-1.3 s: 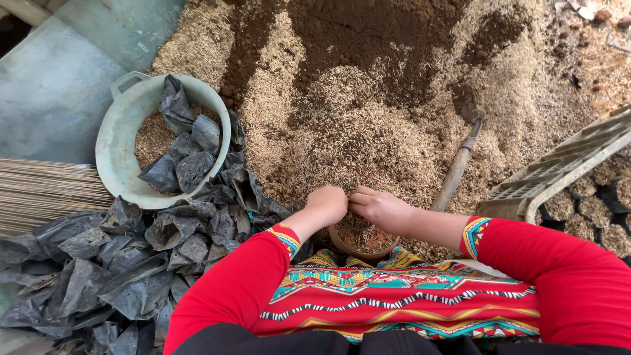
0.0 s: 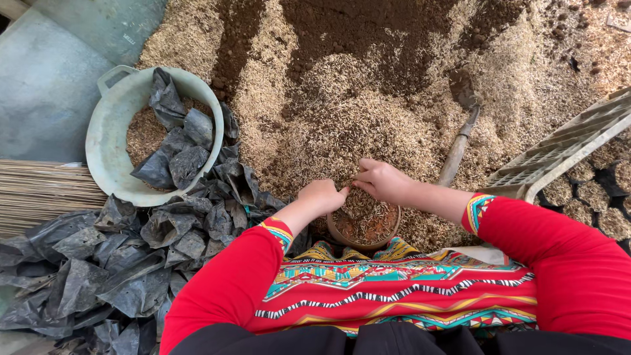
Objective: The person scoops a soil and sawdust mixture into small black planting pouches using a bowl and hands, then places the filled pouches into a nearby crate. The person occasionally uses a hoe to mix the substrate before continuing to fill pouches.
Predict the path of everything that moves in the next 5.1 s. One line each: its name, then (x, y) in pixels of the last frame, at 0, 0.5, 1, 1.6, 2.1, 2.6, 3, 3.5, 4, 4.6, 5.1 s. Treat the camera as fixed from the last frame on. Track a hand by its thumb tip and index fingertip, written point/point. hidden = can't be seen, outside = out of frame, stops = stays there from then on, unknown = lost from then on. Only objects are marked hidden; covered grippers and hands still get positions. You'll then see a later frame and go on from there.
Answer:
filled black planting pouch: (357, 200) (351, 198) (360, 198) (357, 188) (430, 170) (608, 195) outside outside outside outside hidden
left hand: (347, 188)/(331, 191) (347, 190)/(348, 184) (350, 204)/(338, 214) (352, 186)/(338, 202) (409, 145)/(429, 157) (559, 178)/(547, 184) (596, 181)/(613, 145) (614, 188)/outside (611, 192)/outside (597, 182)/(611, 149) (285, 192)/(277, 177)
right hand: (356, 185)/(357, 182) (373, 214)/(352, 204) (361, 190)/(361, 177) (359, 172)/(371, 174) (456, 150)/(457, 164) outside/(630, 190) outside outside outside outside (529, 232)/(525, 223)

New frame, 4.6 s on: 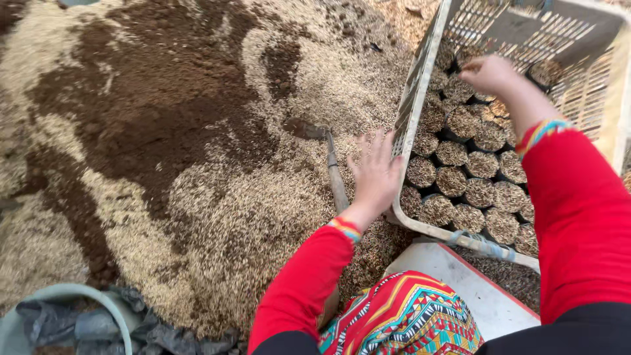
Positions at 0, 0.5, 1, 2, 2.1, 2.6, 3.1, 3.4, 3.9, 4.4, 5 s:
empty black planting pouch: hidden hidden hidden (184, 334) (194, 335) (200, 315) (188, 308) (198, 297) (188, 308) (191, 307) (207, 299)
left hand: (399, 161)/(388, 133) (183, 345)/(170, 336) outside (159, 323)/(185, 314) (165, 333)/(181, 328) (196, 321)/(183, 315) (182, 334)/(160, 330) (191, 326)/(182, 326) (176, 335)/(168, 331) (190, 336)/(190, 322) (185, 332)/(183, 327)
right hand: (459, 78)/(463, 73) (372, 241)/(368, 234) (265, 348)/(260, 334) (184, 354)/(180, 338) (189, 339)/(188, 329) (201, 315)/(197, 302) (212, 295)/(208, 286) (212, 277)/(208, 277) (207, 285)/(201, 270) (209, 291)/(201, 284) (239, 312)/(230, 308)

